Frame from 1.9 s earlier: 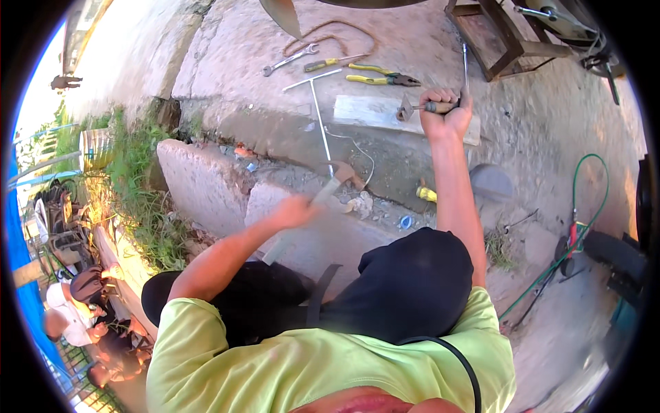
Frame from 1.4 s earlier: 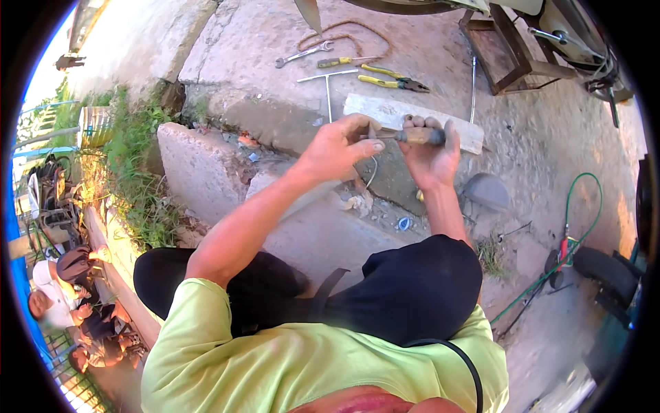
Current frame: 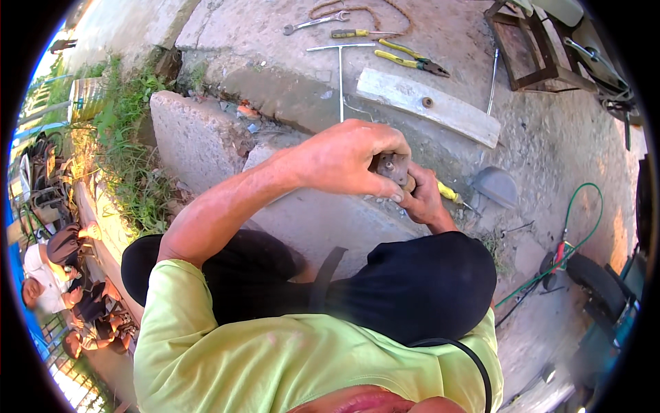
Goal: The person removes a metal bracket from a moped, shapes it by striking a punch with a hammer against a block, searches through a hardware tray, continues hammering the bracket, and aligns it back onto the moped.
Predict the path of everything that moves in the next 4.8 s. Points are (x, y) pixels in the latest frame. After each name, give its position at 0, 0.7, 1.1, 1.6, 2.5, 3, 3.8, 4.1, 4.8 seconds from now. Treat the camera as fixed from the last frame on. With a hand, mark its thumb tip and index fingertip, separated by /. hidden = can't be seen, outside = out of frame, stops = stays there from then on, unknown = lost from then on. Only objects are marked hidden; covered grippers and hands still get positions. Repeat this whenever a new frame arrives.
claw hammer with pale handle: hidden (317, 174) (326, 168) (360, 101) (360, 97) (365, 99) (368, 112) (370, 111) (368, 106)
gray-handled screwdriver punch: (404, 182) (420, 135) (429, 98) (425, 88) (426, 85) (427, 88) (430, 89) (432, 89) (427, 100)
small rusty metal bracket: (389, 167) (399, 100) (403, 91) (405, 90) (407, 93) (410, 92) (407, 97) stops
left hand: (387, 188)/(399, 158) (341, 115)/(331, 118) (331, 175)/(320, 160) (360, 119)/(358, 95) (368, 107)/(360, 78) (372, 111)/(370, 85) (368, 123)/(368, 101) (371, 122)/(372, 98) (366, 116)/(369, 97)
right hand: (387, 193)/(390, 178) (420, 147)/(427, 133) (429, 104)/(439, 99) (426, 91)/(439, 91) (427, 93)/(434, 81) (437, 96)/(432, 80) (427, 94)/(442, 89) (430, 94)/(444, 92) (435, 112)/(437, 100)

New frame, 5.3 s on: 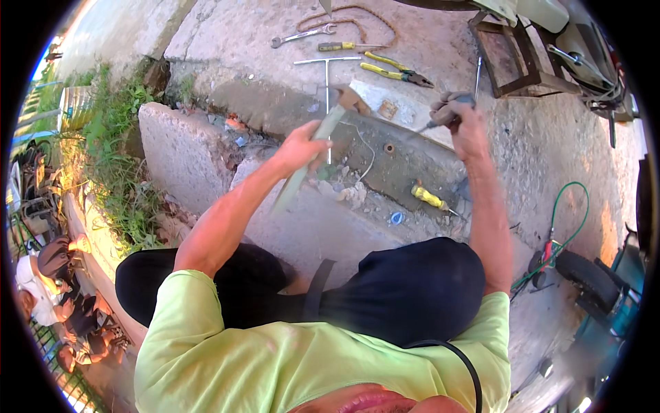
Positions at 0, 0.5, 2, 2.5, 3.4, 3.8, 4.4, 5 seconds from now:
claw hammer with pale handle: (321, 137) (292, 149) (235, 171) (247, 101) (262, 70) (262, 87) (255, 82) (255, 115)
gray-handled screwdriver punch: (441, 119) (391, 110) (315, 85) (358, 95) (371, 98) (368, 98) (368, 98) (360, 91)
left hand: (329, 145)/(330, 132) (305, 155)/(305, 139) (235, 174)/(240, 164) (248, 95)/(248, 84) (262, 65)/(259, 59) (264, 80)/(263, 74) (259, 76)/(258, 74) (249, 104)/(259, 114)
right hand: (445, 102)/(442, 99) (392, 118)/(393, 103) (307, 82)/(311, 76) (347, 76)/(350, 77) (359, 75)/(360, 80) (357, 77)/(359, 80) (358, 74)/(360, 78) (355, 72)/(354, 78)

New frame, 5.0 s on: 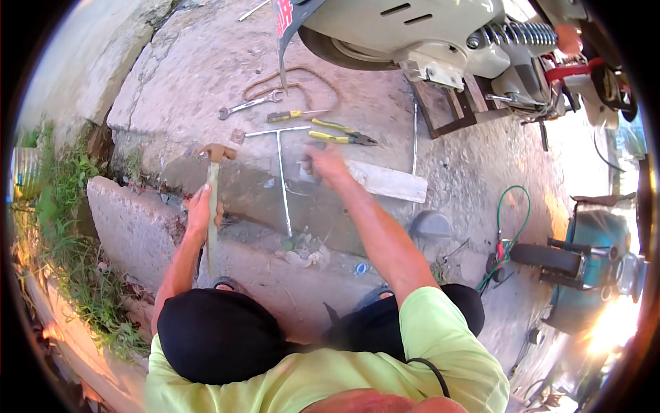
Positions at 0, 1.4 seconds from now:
claw hammer with pale handle: (212, 196) (213, 217)
gray-handled screwdriver punch: (312, 163) (392, 125)
left hand: (206, 186)/(216, 194) (213, 210)/(220, 210)
right hand: (306, 145)/(306, 151) (417, 79)/(405, 83)

